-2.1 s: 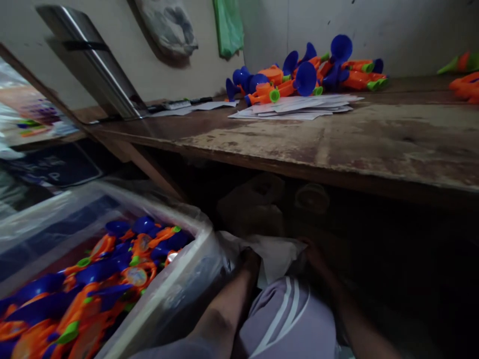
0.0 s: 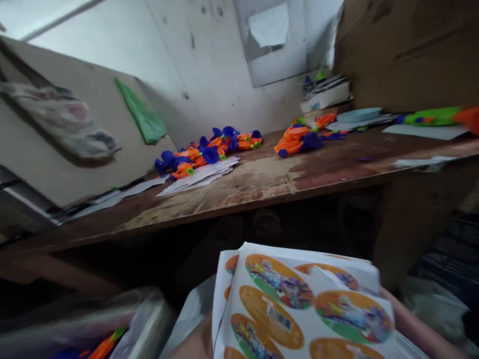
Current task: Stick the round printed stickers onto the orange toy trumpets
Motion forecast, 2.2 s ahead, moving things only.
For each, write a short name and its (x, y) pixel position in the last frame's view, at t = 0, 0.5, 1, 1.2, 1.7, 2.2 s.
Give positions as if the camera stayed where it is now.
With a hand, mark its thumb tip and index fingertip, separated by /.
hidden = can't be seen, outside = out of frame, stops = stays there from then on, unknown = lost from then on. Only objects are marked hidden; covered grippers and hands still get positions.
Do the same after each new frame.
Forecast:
stack of orange printed sticker sheets: (299, 314) (252, 32) (260, 127) (254, 128) (254, 140) (250, 149)
left hand: outside/(282, 285) (220, 87)/(237, 56) (241, 137)/(245, 129) (238, 145)/(244, 139) (238, 167)/(245, 150) (239, 156)/(245, 134)
right hand: outside/(322, 269) (297, 99)/(308, 61) unknown

